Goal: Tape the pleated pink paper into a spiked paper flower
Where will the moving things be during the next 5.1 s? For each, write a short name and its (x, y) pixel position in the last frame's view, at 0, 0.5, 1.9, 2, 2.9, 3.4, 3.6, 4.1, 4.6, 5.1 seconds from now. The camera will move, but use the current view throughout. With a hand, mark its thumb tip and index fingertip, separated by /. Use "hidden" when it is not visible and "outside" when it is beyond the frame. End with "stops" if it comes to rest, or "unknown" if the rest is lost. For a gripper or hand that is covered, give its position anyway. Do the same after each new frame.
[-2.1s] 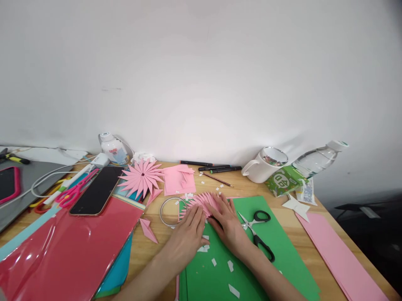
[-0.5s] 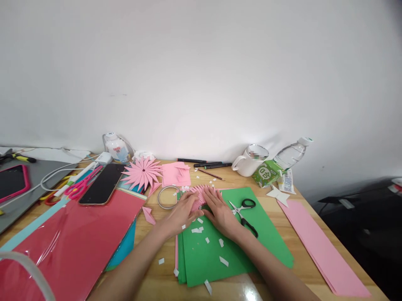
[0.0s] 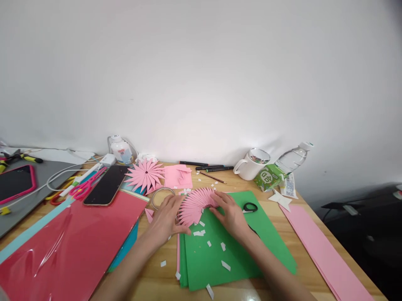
pleated spiked pink paper fan: (197, 202) (197, 202) (201, 196) (201, 196) (201, 203) (201, 198) (201, 197) (204, 190) (185, 176) (185, 172)
left hand: (188, 232)/(188, 197) (191, 233)/(192, 200) (204, 218)/(211, 204) (204, 218)/(211, 204) (205, 220)/(204, 192) (202, 227)/(203, 212) (201, 227)/(203, 211) (192, 216)/(194, 200) (179, 194)/(187, 186) (177, 183)/(189, 186)
right hand: (213, 207)/(210, 197) (212, 205)/(208, 200) (212, 207)/(204, 198) (212, 207)/(204, 199) (211, 209)/(206, 196) (218, 194)/(221, 188) (214, 193)/(215, 191) (215, 191)/(217, 191) (191, 209)/(181, 198) (205, 182)/(203, 185)

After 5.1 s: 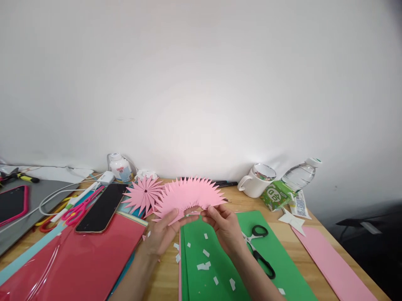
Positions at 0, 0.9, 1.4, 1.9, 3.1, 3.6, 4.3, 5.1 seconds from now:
pleated spiked pink paper fan: (188, 194) (192, 192) (196, 200) stops
left hand: (179, 208)/(192, 211) (184, 201)/(186, 196) (194, 210)/(190, 208) (190, 205)/(187, 208) (194, 209)/(189, 211) (195, 209)/(190, 211) (196, 211)/(192, 212) (196, 212)/(192, 215)

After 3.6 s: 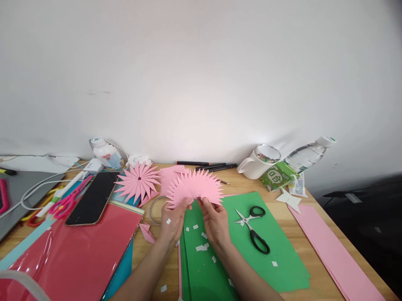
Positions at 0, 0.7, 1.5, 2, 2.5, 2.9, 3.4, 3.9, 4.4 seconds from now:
pleated spiked pink paper fan: (195, 186) (195, 186) (195, 186) (195, 186) (195, 183) (204, 186) (204, 203) (205, 207) (198, 211)
left hand: (191, 198)/(186, 199) (192, 200)/(188, 200) (192, 201)/(188, 203) (192, 201)/(188, 208) (183, 192)/(189, 199) (194, 200)/(195, 207) (198, 205)/(196, 201) (194, 202)/(196, 202) (193, 200)/(185, 212)
right hand: (204, 198)/(204, 197) (204, 199)/(204, 199) (203, 201)/(203, 199) (203, 200)/(203, 199) (213, 194)/(209, 198) (220, 191)/(218, 193) (219, 191)/(215, 204) (211, 192)/(210, 204) (205, 196)/(206, 207)

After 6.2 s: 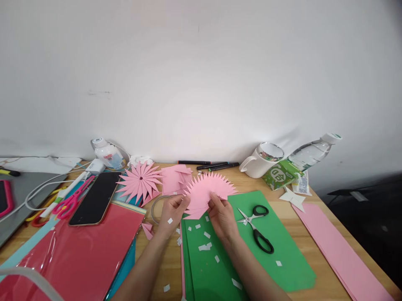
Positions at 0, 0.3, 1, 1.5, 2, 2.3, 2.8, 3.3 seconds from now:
pleated spiked pink paper fan: (205, 191) (205, 203) (205, 198) (225, 184) (200, 202) (198, 205) (197, 207) (193, 205)
left hand: (191, 196)/(187, 209) (178, 191)/(192, 194) (185, 193)/(192, 201) (157, 189)/(155, 184) (172, 188)/(180, 186) (183, 191)/(194, 191) (196, 201)/(195, 197) (190, 197)/(189, 193)
right hand: (212, 193)/(211, 192) (213, 191)/(208, 194) (215, 192)/(211, 194) (237, 187)/(233, 192) (212, 193)/(209, 188) (209, 195)/(207, 190) (209, 194)/(206, 188) (223, 190)/(212, 179)

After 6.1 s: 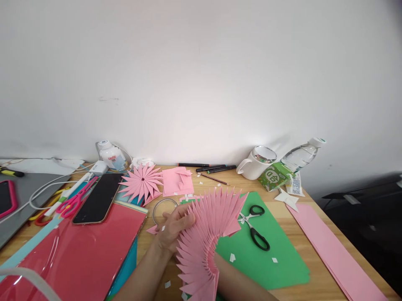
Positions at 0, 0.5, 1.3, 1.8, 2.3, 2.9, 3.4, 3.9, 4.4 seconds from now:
pleated spiked pink paper fan: (202, 232) (181, 213) (195, 212) (193, 215) (192, 215) (194, 216) stops
folded pink paper petal: hidden hidden (216, 188) (220, 194) (217, 190) (213, 190) (207, 190) hidden hidden
left hand: (195, 217)/(202, 212) (173, 198)/(181, 197) (192, 199)/(192, 196) (194, 202)/(194, 196) (195, 202)/(194, 199) (197, 201)/(194, 205) unknown

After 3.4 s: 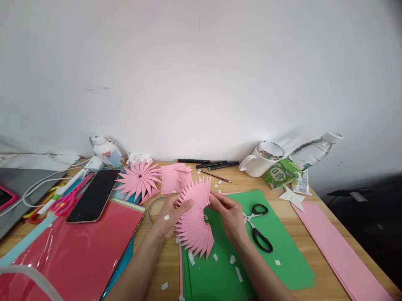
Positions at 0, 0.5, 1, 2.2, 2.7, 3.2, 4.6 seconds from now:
pleated spiked pink paper fan: (193, 219) (195, 219) (195, 219) (193, 221) (194, 217) (194, 219) (188, 248)
folded pink paper petal: (183, 171) (183, 171) (183, 171) (183, 171) (183, 171) (183, 171) (186, 181)
right hand: (211, 197)/(209, 192) (210, 199)/(210, 194) (206, 205)/(209, 194) (204, 206)/(210, 197) (204, 203)/(207, 196) (201, 208)/(207, 196) (191, 185)/(197, 187)

